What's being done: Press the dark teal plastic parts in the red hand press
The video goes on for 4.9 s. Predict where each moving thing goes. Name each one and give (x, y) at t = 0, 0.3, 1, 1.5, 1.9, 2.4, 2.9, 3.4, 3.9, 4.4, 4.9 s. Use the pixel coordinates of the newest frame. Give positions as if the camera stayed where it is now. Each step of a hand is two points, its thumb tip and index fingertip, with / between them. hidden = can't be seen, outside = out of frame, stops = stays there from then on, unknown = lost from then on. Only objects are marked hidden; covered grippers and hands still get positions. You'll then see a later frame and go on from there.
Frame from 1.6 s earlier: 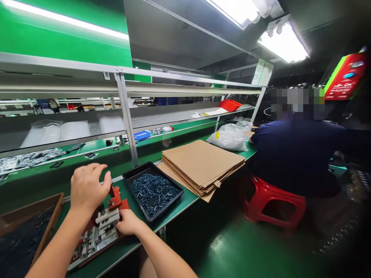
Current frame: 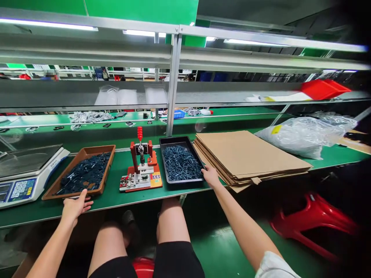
black tray of teal parts: (181, 161) (186, 153) (189, 152) (191, 153) (190, 155) (187, 165) (191, 167) stops
brown tray of teal parts: (83, 172) (83, 172) (83, 172) (83, 172) (83, 172) (83, 172) (88, 171) (78, 196) (75, 189) (82, 179) (89, 179)
left hand: (90, 191)/(88, 196) (89, 190)/(88, 195) (89, 191)/(88, 195) (89, 191)/(88, 196) (89, 191)/(88, 195) (84, 190)/(87, 194) (84, 192)/(85, 196) (76, 224)/(73, 227) (80, 225)/(81, 227) (82, 214)/(82, 215) (82, 201)/(83, 204)
right hand: (201, 169)/(200, 169) (205, 164)/(204, 162) (208, 165)/(207, 163) (209, 166)/(208, 163) (208, 166)/(208, 165) (204, 169)/(204, 170) (207, 171)/(210, 165) (99, 209)/(106, 192) (101, 206)/(110, 185) (102, 198)/(110, 178) (102, 191)/(106, 178)

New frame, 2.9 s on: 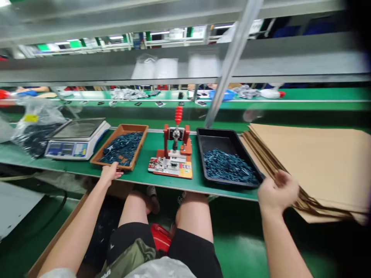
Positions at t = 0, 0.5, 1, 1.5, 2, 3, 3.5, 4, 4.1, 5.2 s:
brown tray of teal parts: (121, 147) (120, 166) (118, 160) (121, 153) (124, 154) (124, 151) stops
open cardboard box: (96, 224) (96, 224) (96, 224) (96, 224) (96, 224) (91, 236) (89, 236) (88, 236) (88, 236) (97, 233)
left hand: (118, 163)/(119, 166) (112, 188)/(110, 188) (115, 189)/(115, 190) (116, 181)/(116, 182) (116, 171)/(117, 173) (123, 205)/(122, 207) unknown
right hand: (260, 175)/(266, 167) (128, 182)/(135, 168) (131, 180)/(139, 162) (132, 173)/(139, 156) (132, 166)/(135, 155) (115, 239)/(111, 225) (131, 256)/(122, 248) (132, 251)/(126, 250) (131, 251)/(125, 250) (124, 177)/(131, 161)

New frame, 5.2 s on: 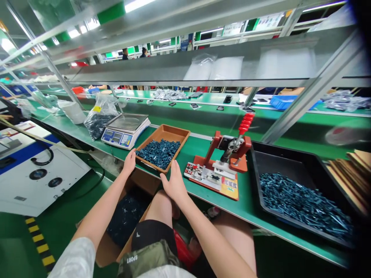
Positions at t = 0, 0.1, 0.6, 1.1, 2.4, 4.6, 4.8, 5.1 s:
brown tray of teal parts: (162, 148) (163, 148) (157, 158) stops
left hand: (135, 153)/(136, 149) (135, 153)/(136, 150) (131, 171)/(132, 168) (139, 240)/(143, 243) (143, 210)/(142, 212) unknown
right hand: (162, 175)/(170, 161) (161, 170)/(170, 159) (157, 202)/(152, 192) (156, 267)/(154, 250) (171, 227)/(173, 237) (172, 227)/(173, 234) (170, 224)/(172, 235) (170, 224)/(171, 234)

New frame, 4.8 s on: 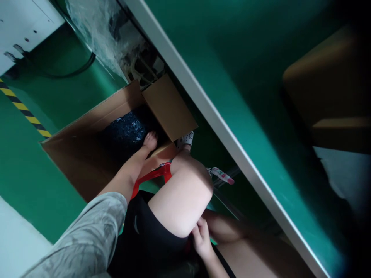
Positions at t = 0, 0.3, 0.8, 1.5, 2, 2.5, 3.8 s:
left hand: (157, 140)/(159, 134) (151, 134)/(152, 131) (151, 137)/(152, 134) (147, 145)/(149, 142) (146, 138)/(148, 131) (148, 138)/(149, 132) (147, 131)/(148, 130)

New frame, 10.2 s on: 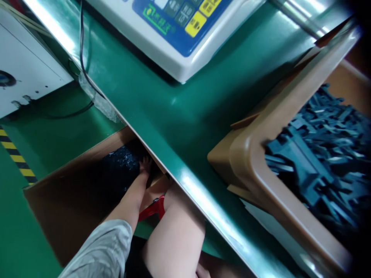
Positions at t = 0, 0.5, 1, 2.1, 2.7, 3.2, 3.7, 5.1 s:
handful of teal plastic parts: hidden hidden (136, 168) (120, 173) (118, 174) (121, 173) (125, 170) (124, 172)
small teal plastic part: hidden hidden hidden hidden (135, 173) (146, 168) stops

